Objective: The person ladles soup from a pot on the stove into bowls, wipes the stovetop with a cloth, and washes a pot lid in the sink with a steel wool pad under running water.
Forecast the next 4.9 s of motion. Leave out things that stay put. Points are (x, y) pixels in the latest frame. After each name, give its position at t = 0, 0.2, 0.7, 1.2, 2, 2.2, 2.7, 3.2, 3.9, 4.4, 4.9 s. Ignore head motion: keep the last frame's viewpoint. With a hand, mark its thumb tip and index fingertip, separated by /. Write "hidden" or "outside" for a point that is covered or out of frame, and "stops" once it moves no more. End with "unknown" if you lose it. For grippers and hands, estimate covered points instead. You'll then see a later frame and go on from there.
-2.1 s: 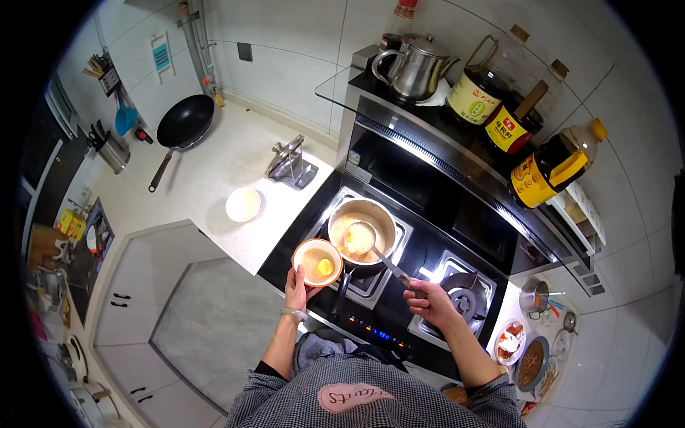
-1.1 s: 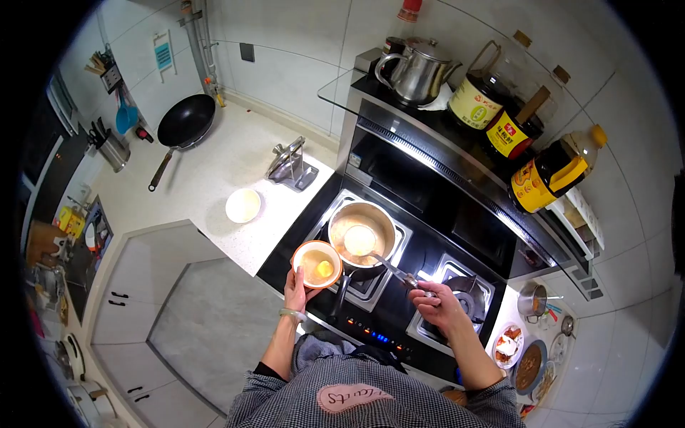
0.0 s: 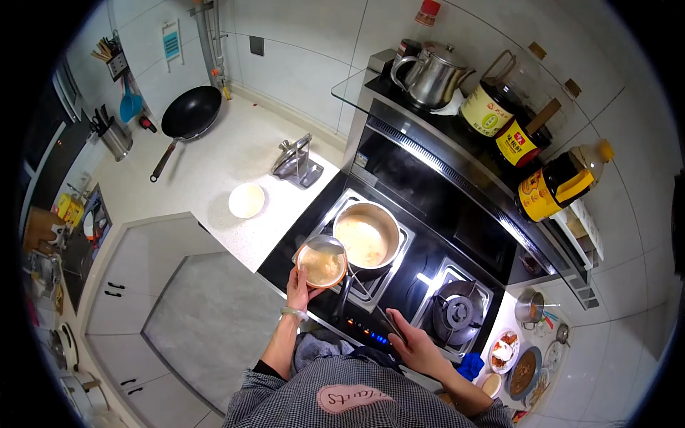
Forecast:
steel ladle with wooden handle: (364, 293) (367, 293) (391, 267) (391, 269) (367, 291) (366, 290) (373, 286) (390, 265) (390, 277) (364, 293) (374, 281)
right hand: (392, 335)/(388, 310) (404, 332)/(393, 314) (400, 288)/(398, 286) (422, 286)/(420, 289) (402, 317)/(386, 309) (393, 327)/(385, 309) (416, 317)/(399, 312) (399, 288)/(397, 284) (428, 305)/(415, 305) (389, 329)/(379, 313) (414, 316)/(405, 315)

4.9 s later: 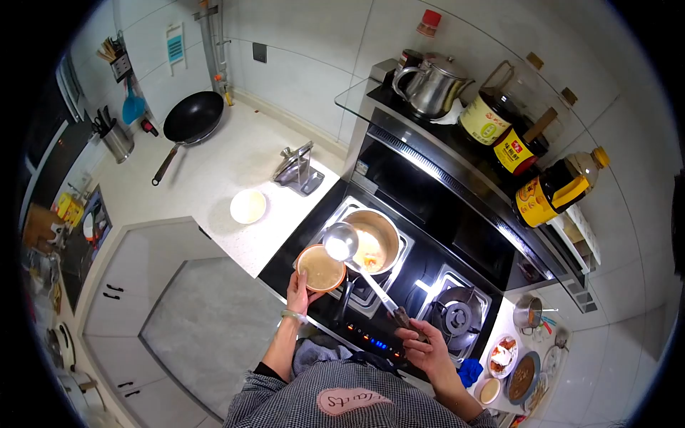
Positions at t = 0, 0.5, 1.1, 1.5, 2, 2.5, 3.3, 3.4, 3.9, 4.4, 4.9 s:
orange-rimmed soup bowl: (320, 267) (322, 265) (421, 330) (476, 375) (487, 382) (474, 382) stops
steel ladle with wooden handle: (375, 287) (386, 273) (386, 280) stops
blue cloth: (469, 371) (469, 371) (469, 371) (469, 371) (439, 402) (454, 408) (454, 410) (456, 415) (500, 312) (461, 271) (384, 335)
left hand: (303, 271)/(309, 268) (300, 266)/(307, 264) (400, 324)/(400, 314) (465, 369)/(461, 363) (480, 377)/(478, 370) (469, 375)/(466, 371) (471, 374)/(467, 368) (470, 373)/(465, 367) (389, 383)/(391, 384) (338, 385)/(345, 387) (326, 378)/(335, 381)
right hand: (414, 321)/(405, 320) (395, 310)/(403, 289) (452, 343)/(447, 327) (477, 382)/(482, 375) (445, 404)/(451, 393) (462, 410)/(473, 393) (463, 412)/(466, 399) (466, 415)/(464, 404) (508, 319)/(512, 307) (457, 274)/(457, 268) (389, 343)/(390, 325)

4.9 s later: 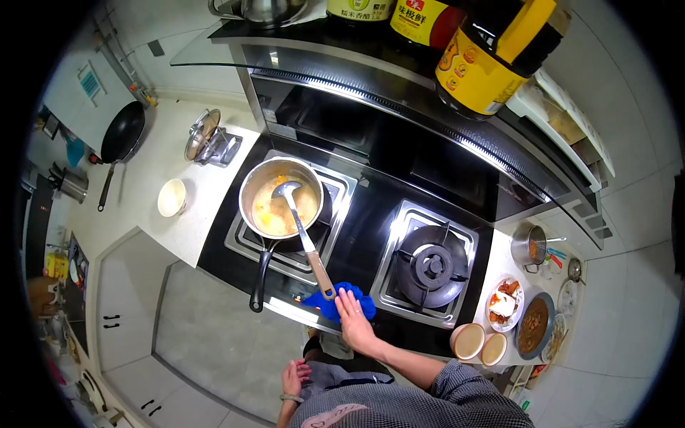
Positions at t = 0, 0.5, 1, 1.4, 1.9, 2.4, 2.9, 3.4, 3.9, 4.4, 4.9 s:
blue cloth: (340, 303) (353, 272) (488, 173) (467, 192) (500, 196) (506, 197) (490, 189) (366, 171) (334, 295) (358, 382) (367, 385)
left hand: (289, 361)/(302, 361) (269, 360)/(281, 361) (301, 374)/(299, 367) (318, 379)/(312, 374) (321, 375)/(317, 371) (324, 374)/(329, 373) (322, 371)/(328, 371) (310, 374)/(317, 373) (317, 348)/(315, 346) (358, 344)/(355, 336) (364, 344)/(357, 338)
right hand: (346, 312)/(341, 291) (359, 288)/(353, 277) (484, 200)/(486, 185) (471, 201)/(461, 186) (499, 207)/(492, 196) (502, 209)/(496, 196) (481, 194)/(479, 181) (380, 187)/(366, 176) (347, 310)/(330, 304) (370, 382)/(352, 381) (376, 382)/(360, 380)

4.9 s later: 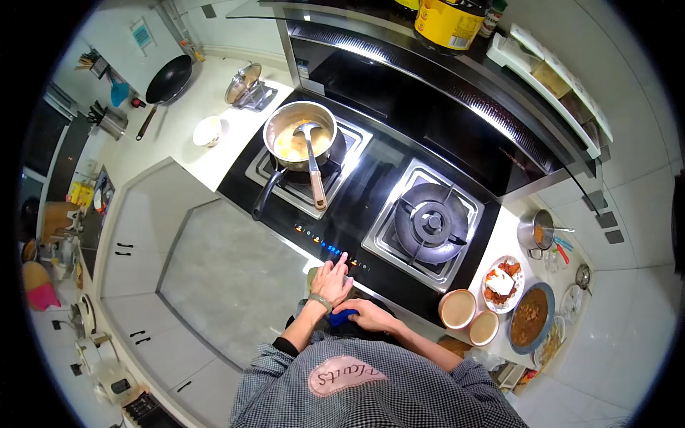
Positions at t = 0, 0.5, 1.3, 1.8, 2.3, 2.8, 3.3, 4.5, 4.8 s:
blue cloth: (340, 317) (337, 313) (238, 275) (200, 267) (156, 223) (129, 147) (125, 160) stops
left hand: (350, 281)/(344, 273) (337, 282)/(335, 269) (193, 267)/(200, 271) (143, 265)/(158, 272) (109, 234)/(109, 229) (91, 277)/(91, 273) (78, 263)/(76, 260) (70, 236)/(66, 232) (70, 231)/(67, 228)
right hand: (351, 319)/(336, 312) (344, 316)/(330, 309) (196, 280)/(200, 259) (154, 251)/(162, 258) (128, 206)/(132, 205) (97, 158)/(96, 160) (90, 203)/(93, 203) (100, 234)/(100, 235) (100, 234)/(100, 235)

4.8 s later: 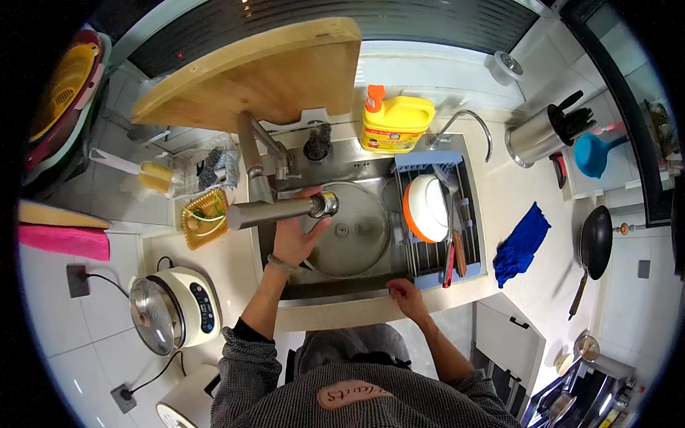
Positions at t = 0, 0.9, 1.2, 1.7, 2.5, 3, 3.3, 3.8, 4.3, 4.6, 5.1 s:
steel swivel faucet spout: (276, 211) (268, 214) (285, 211) (260, 217) stops
gray steel wool scouring cloth: (211, 168) (211, 168) (211, 168) (211, 168) (211, 168) (211, 168) (211, 168) (211, 168) (211, 168) (211, 168) (196, 170)
left hand: (327, 220)/(318, 192) (300, 218)/(295, 194) (323, 224)/(315, 197) (288, 236)/(286, 209) (299, 235)/(294, 202) (298, 171)/(305, 171) (284, 228)/(286, 223) (277, 232)/(280, 224) (291, 250)/(289, 251) (286, 239)/(283, 233) (196, 179)/(189, 175)
right hand: (393, 290)/(389, 286) (395, 290)/(391, 284) (394, 290)/(390, 283) (394, 290)/(392, 282) (385, 249)/(385, 245) (382, 240)/(388, 236) (377, 243)/(385, 235) (377, 246)/(381, 242) (383, 247)/(386, 239) (382, 252)/(384, 246) (383, 252)/(387, 239)

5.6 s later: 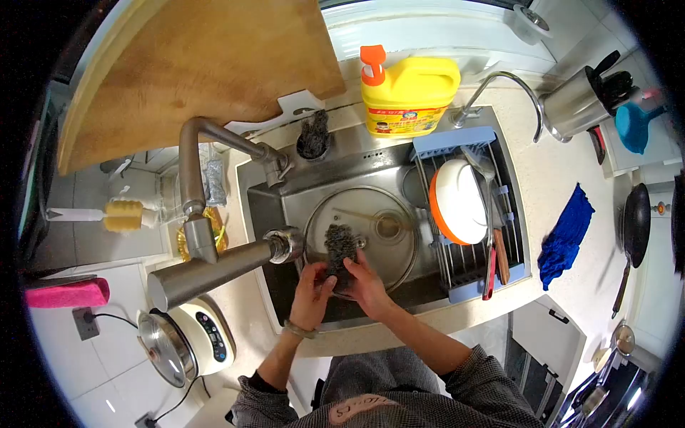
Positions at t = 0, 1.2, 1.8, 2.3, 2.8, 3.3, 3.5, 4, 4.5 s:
large glass pot lid: (361, 241) (361, 241) (355, 238) (341, 248) (343, 248) (344, 247) (348, 247) (345, 248) (360, 244)
gray steel wool scouring cloth: (340, 253) (383, 192) (296, 285) (300, 250) (271, 252) (272, 233) (259, 254) (286, 217) (273, 288)
left hand: (319, 274)/(315, 264) (281, 182)/(287, 156) (308, 254)/(301, 247) (292, 251)/(291, 248) (290, 248)/(300, 251) (299, 249)/(296, 245) (304, 249)/(298, 243) (299, 247)/(296, 243) (291, 241)/(309, 245)
right hand: (349, 258)/(346, 246) (403, 179)/(395, 161) (334, 264)/(325, 258) (328, 225)/(321, 212) (305, 230)/(296, 221) (298, 230)/(290, 220) (296, 231)/(291, 221) (310, 221)/(304, 210) (315, 275)/(305, 274)

